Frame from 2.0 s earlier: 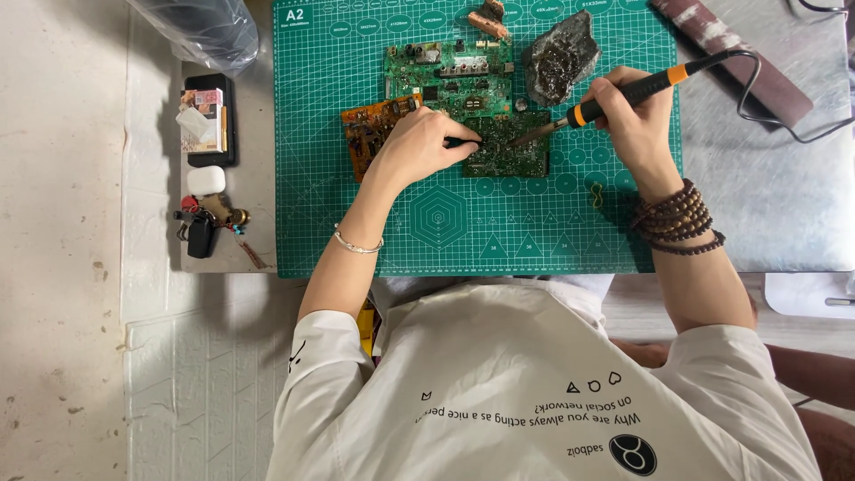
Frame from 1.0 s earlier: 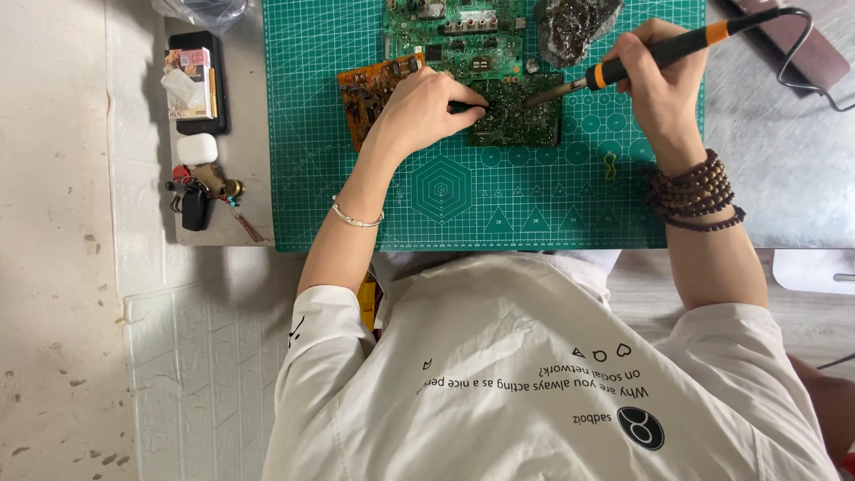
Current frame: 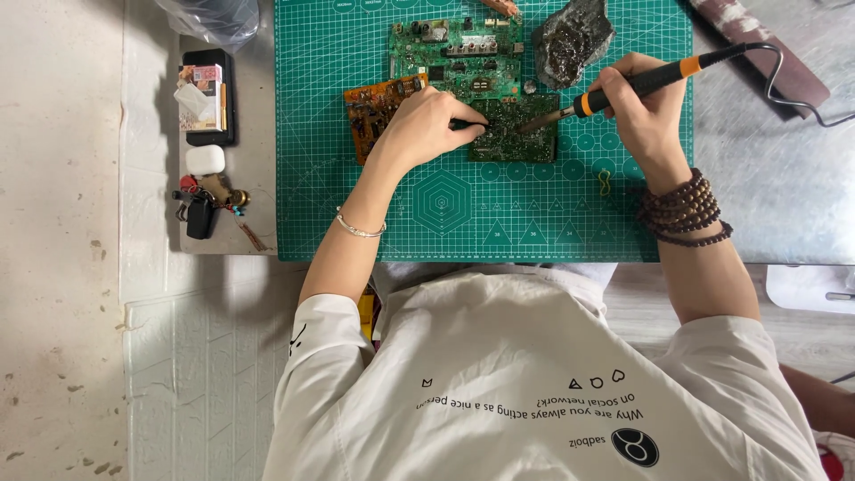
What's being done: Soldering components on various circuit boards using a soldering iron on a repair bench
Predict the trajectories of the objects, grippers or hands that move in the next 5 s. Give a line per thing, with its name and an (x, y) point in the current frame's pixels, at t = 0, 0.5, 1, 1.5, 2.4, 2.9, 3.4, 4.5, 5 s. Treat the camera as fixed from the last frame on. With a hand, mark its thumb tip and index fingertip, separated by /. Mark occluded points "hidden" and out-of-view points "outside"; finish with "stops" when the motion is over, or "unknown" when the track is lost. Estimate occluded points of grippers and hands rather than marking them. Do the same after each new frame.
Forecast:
black and orange soldering iron: (620, 91) (621, 91) (617, 93) (608, 97) stops
right hand: (603, 70)/(596, 91) (602, 70)/(596, 91) (601, 73)/(595, 92) (590, 76)/(583, 93) stops

